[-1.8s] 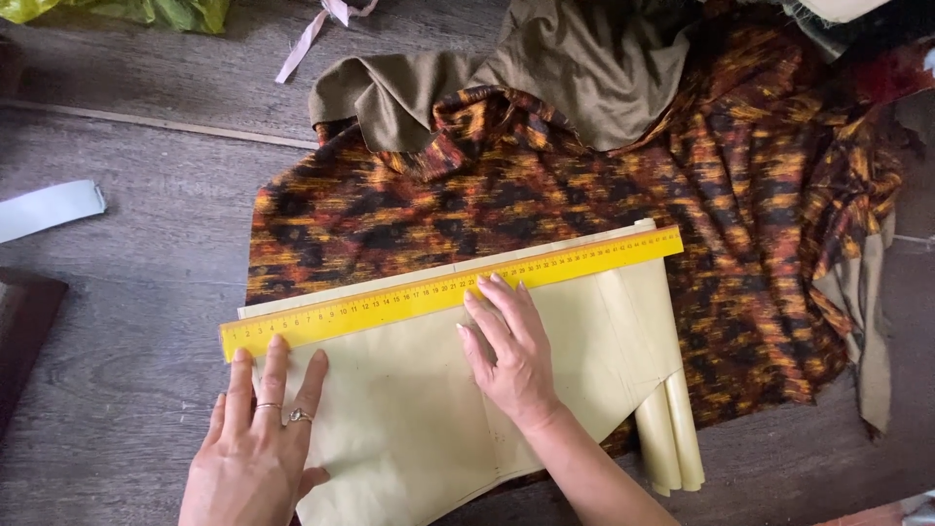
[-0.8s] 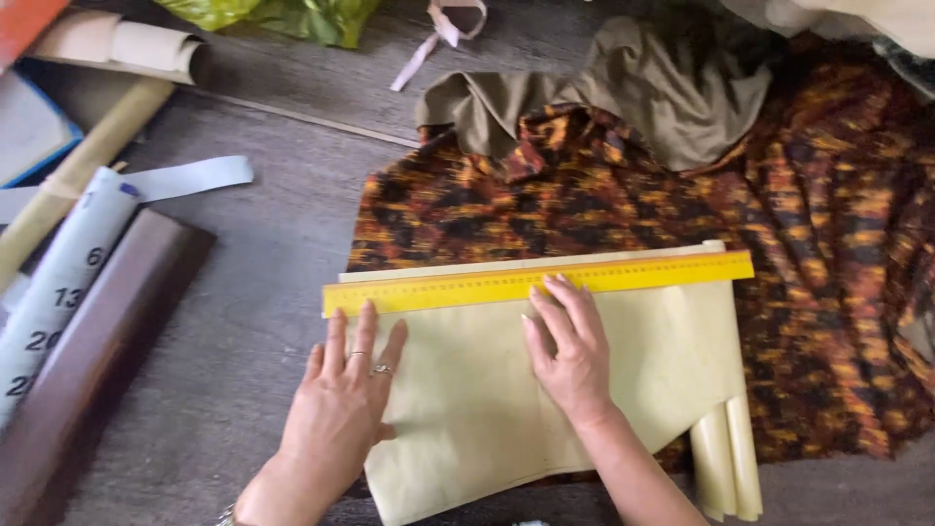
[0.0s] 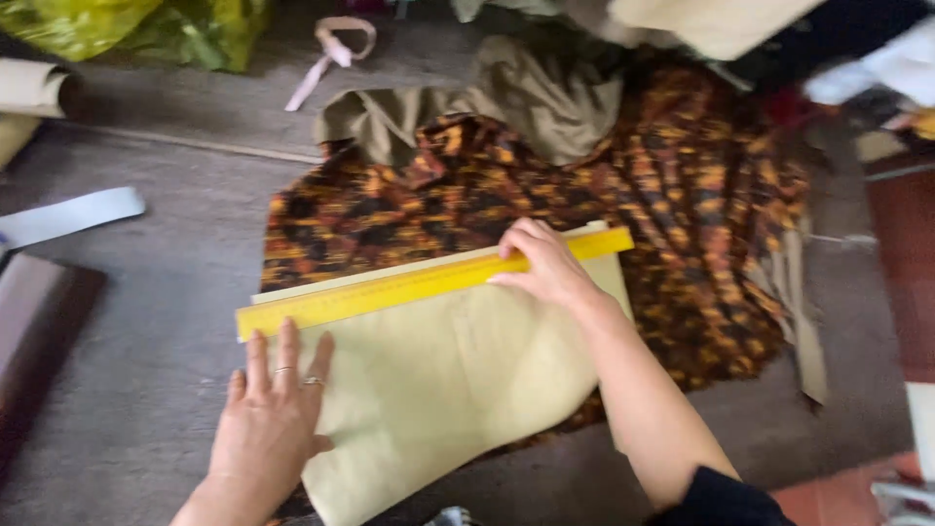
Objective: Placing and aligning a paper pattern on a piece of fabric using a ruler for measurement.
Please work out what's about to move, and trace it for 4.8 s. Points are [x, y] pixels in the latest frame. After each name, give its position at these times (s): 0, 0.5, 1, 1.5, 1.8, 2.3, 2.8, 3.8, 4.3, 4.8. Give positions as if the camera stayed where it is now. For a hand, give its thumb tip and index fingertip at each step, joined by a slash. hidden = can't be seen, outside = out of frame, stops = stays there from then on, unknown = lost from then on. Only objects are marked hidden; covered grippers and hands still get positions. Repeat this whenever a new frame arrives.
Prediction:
yellow ruler: [438, 281] [549, 244] [735, 348] [769, 361] stops
long flat beige paper pattern: [446, 365] [446, 365] [446, 365] [446, 365] [473, 362] [496, 348] [482, 376] stops
curled beige paper pattern: [630, 402] [630, 402] [630, 402] [639, 405] [643, 414] [680, 391] [763, 390] [656, 360] [630, 360] [620, 362]
left hand: [329, 450]/[328, 339] [328, 434]/[325, 349] [500, 426]/[522, 372] [608, 398]/[612, 331] [604, 384]/[612, 322] [567, 368]/[585, 342] [712, 433]/[672, 364] [613, 413]/[563, 329] [569, 390]/[567, 339] [527, 393]/[529, 346]
right hand: [491, 279]/[507, 258] [578, 254]/[586, 250] [735, 364]/[729, 369] [647, 367]/[653, 314] [645, 370]/[646, 316] [697, 360]/[693, 339] [831, 375]/[812, 362] [684, 401]/[680, 398] [693, 394]/[682, 381] [703, 380]/[701, 370]

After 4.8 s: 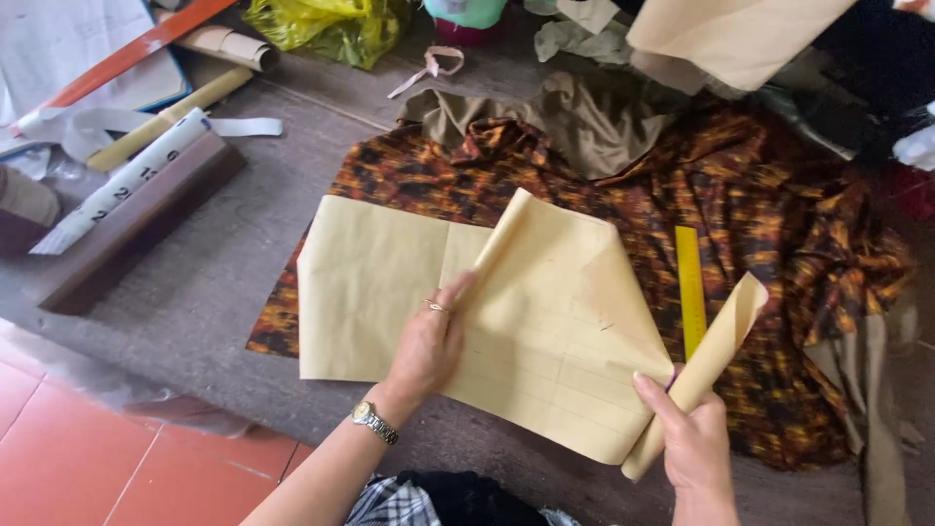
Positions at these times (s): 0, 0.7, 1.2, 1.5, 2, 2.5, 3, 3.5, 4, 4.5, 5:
long flat beige paper pattern: [409, 285] [409, 285] [409, 285] [409, 285] [409, 285] [409, 285] [386, 222] [383, 173] [400, 181] [423, 198] [423, 198]
curled beige paper pattern: [555, 329] [537, 333] [514, 345] [501, 366] [454, 359] [438, 366] [427, 332] [422, 299] [407, 294] [406, 309] [393, 309]
left hand: [458, 319]/[469, 277] [416, 322]/[421, 302] [397, 352]/[395, 332] [369, 361]/[380, 366] [330, 391]/[359, 350] [327, 344]/[328, 331] [309, 288]/[284, 258] [325, 210]/[325, 203] [318, 216]/[326, 193] [324, 283]/[351, 241] [312, 269]/[336, 241]
right hand: [640, 377]/[646, 373] [634, 373]/[641, 370] [611, 370]/[619, 369] [602, 371]/[603, 378] [553, 346]/[557, 337] [537, 355]/[543, 354] [510, 334]/[530, 322] [505, 306]/[518, 306] [492, 303]/[498, 318] [491, 323]/[538, 315] [583, 355]/[613, 349]

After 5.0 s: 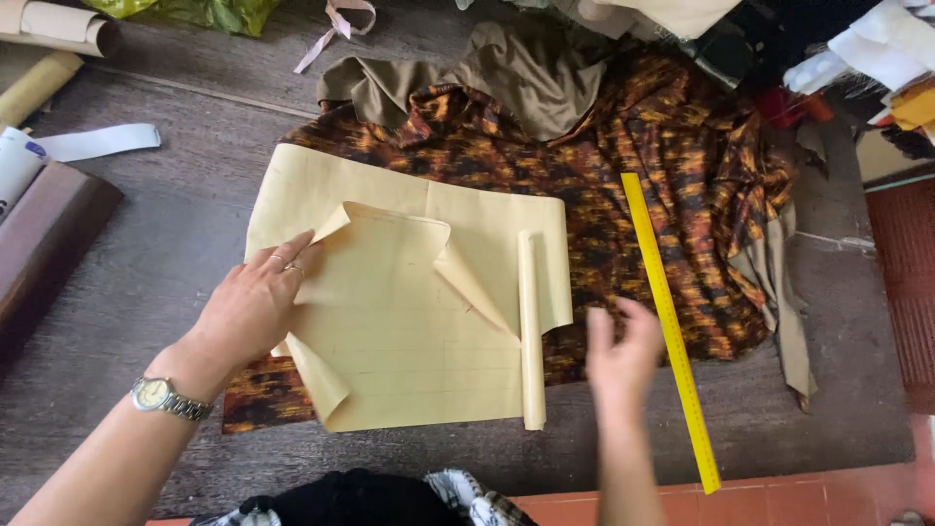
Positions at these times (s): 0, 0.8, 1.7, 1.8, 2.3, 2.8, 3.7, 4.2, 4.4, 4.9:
yellow ruler: [669, 321] [664, 320] [313, 367] [368, 370] [473, 378] [479, 385] [461, 385] [467, 383] [464, 384] [458, 384]
left hand: [288, 308]/[306, 266] [279, 357]/[288, 302] [283, 369]/[289, 308] [289, 374]/[279, 329] [261, 389]/[286, 307] [259, 380]/[288, 311] [265, 362]/[290, 310] [264, 352]/[289, 312] stops
right hand: [595, 317]/[621, 305] [670, 346]/[682, 356] [416, 429]/[431, 397] [426, 417]/[437, 384] [522, 401]/[501, 359] [521, 402]/[496, 372] [512, 399]/[487, 368] stops

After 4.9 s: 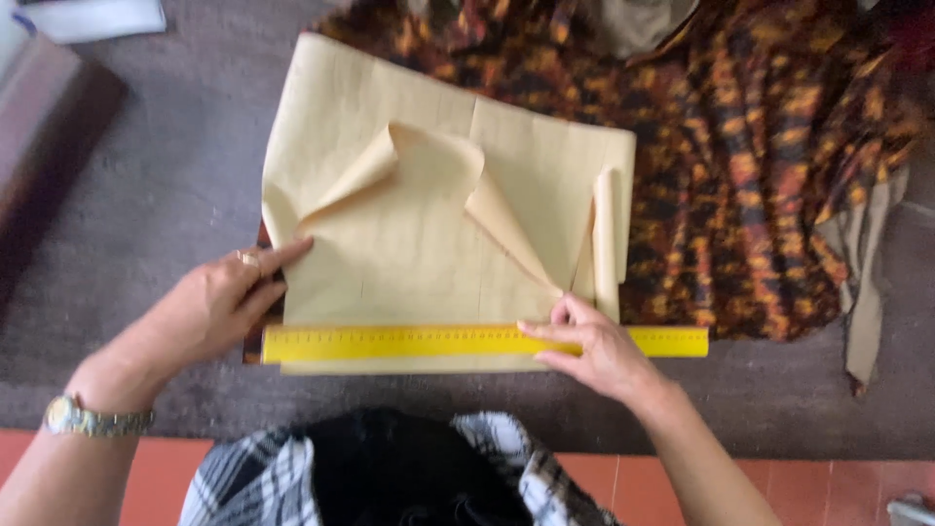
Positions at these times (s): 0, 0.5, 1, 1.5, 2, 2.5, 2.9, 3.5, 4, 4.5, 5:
yellow ruler: [486, 342] [496, 344] [584, 307] [759, 252] [763, 279] stops
long flat beige paper pattern: [460, 117] [460, 117] [460, 117] [460, 117] [460, 117] [457, 118] [450, 113] [441, 115] [454, 114] [454, 114] [451, 123]
curled beige paper pattern: [431, 263] [431, 263] [431, 263] [431, 263] [440, 277] [424, 268] [450, 226] [445, 224] [453, 222] stops
left hand: [277, 290]/[306, 243] [278, 284]/[307, 242] [287, 283]/[309, 242] [313, 274]/[309, 249] [318, 248]/[293, 226] [308, 212]/[288, 217] [328, 178]/[279, 120] [320, 181]/[279, 153] [321, 188]/[268, 125] [315, 181]/[281, 130] [325, 201]/[316, 178]
right hand: [541, 362]/[520, 329] [548, 358]/[538, 321] [630, 329]/[623, 306] [721, 309]/[733, 311] [597, 289]/[635, 258] [553, 282]/[587, 239] [592, 213]/[647, 179] [574, 226]/[631, 197] [573, 225]/[623, 210] [574, 222]/[624, 210] [576, 221]/[604, 209]

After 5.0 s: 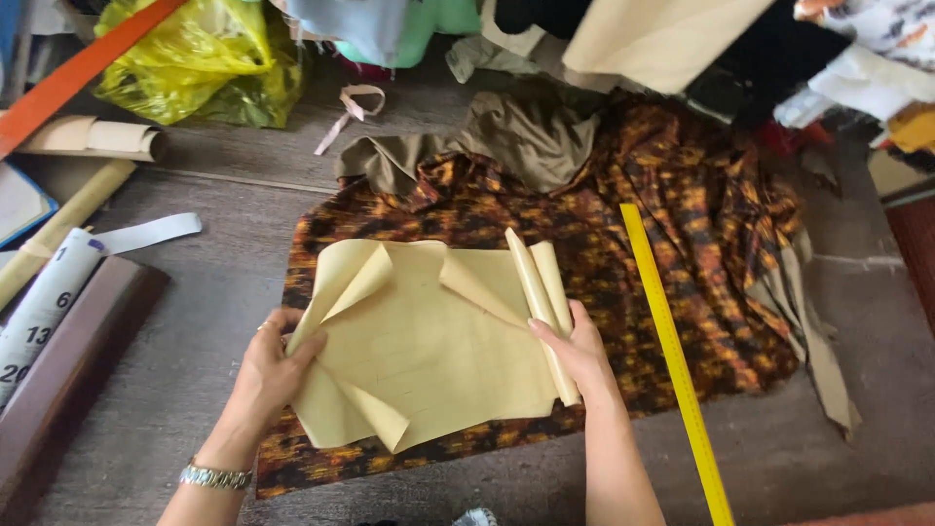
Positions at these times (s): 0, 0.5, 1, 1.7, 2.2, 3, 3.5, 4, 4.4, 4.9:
long flat beige paper pattern: [424, 260] [429, 262] [435, 265] [426, 266] [449, 273] [459, 330] [456, 331] [457, 336] [465, 331] [477, 333]
curled beige paper pattern: [431, 343] [442, 356] [439, 356] [434, 357] [415, 365] [259, 382] [257, 390] [351, 341] [342, 349] [344, 341]
left hand: [328, 339]/[320, 322] [339, 349]/[312, 311] [335, 356]/[305, 299] [331, 358]/[318, 342] [287, 361]/[282, 352] [111, 379]/[116, 373] [117, 379]/[105, 363] [378, 404]/[378, 373] [382, 415]/[386, 371] [383, 416]/[388, 368]
right hand: [533, 323]/[557, 308] [538, 323]/[555, 306] [546, 330]/[563, 308] [589, 337]/[599, 322] [531, 323]/[537, 307] [563, 321]/[562, 303] [556, 326]/[579, 308] [552, 330]/[564, 320] [567, 327]/[574, 314] [632, 319]/[636, 305]

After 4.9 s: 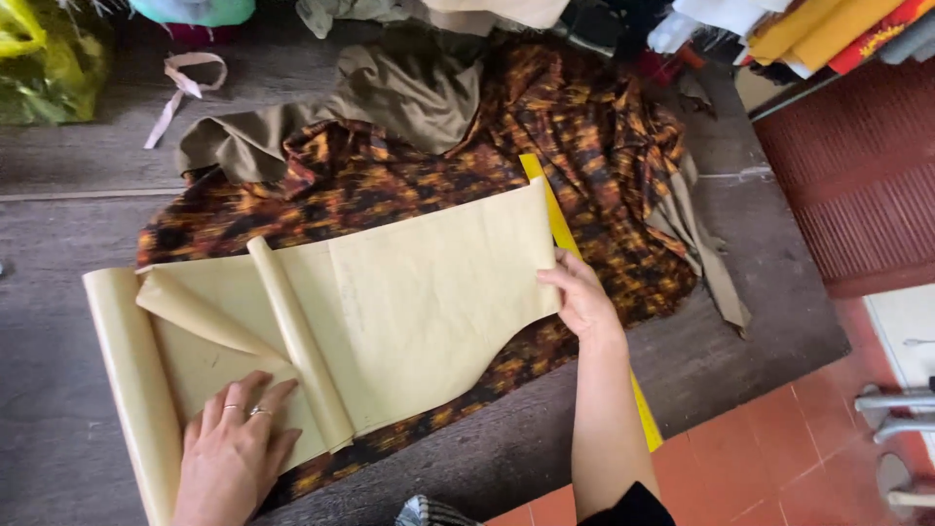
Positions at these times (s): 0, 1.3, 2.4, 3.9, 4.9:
left hand: [295, 434]/[289, 382] [300, 427]/[292, 379] [292, 437]/[287, 382] [295, 438]/[291, 382] [317, 410]/[294, 386]
right hand: [539, 272]/[541, 257] [569, 273]/[578, 246] [435, 308]/[456, 263] [491, 388]/[471, 376] [426, 326]/[435, 287]

